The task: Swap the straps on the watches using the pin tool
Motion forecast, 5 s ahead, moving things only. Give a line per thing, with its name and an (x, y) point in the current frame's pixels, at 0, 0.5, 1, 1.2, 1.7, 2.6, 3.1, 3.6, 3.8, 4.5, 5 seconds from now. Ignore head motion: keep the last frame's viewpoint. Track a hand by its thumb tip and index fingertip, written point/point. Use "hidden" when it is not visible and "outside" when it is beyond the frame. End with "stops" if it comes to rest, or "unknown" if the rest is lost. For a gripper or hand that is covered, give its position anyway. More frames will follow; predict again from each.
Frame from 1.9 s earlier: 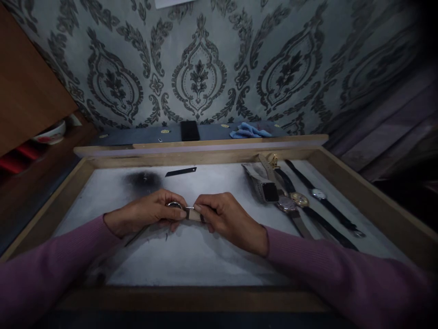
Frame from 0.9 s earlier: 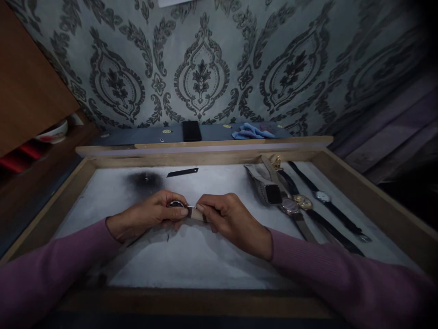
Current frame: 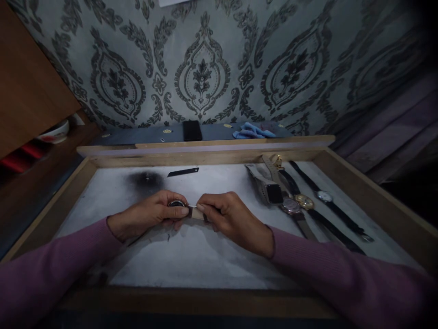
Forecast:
right hand: (198, 206)/(204, 223) (198, 206)/(205, 224) (197, 206)/(202, 223) (197, 206)/(201, 223) (197, 206)/(200, 222) (197, 206)/(200, 221) (196, 207)/(198, 220) stops

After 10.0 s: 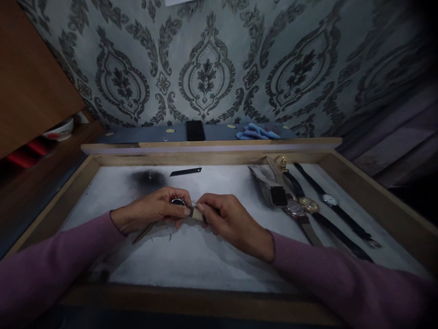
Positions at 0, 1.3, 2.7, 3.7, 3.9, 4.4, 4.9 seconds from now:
right hand: (197, 206)/(197, 219) (196, 206)/(199, 222) (197, 210)/(203, 228) (196, 206)/(197, 222) stops

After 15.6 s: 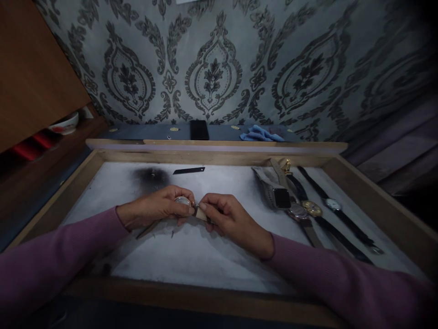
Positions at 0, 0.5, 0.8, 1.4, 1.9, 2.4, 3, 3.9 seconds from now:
right hand: (196, 205)/(199, 217) (197, 205)/(198, 218) (197, 205)/(199, 218) (197, 206)/(198, 218) (195, 206)/(198, 217) (196, 205)/(198, 218) (195, 206)/(198, 217) (202, 202)/(199, 201)

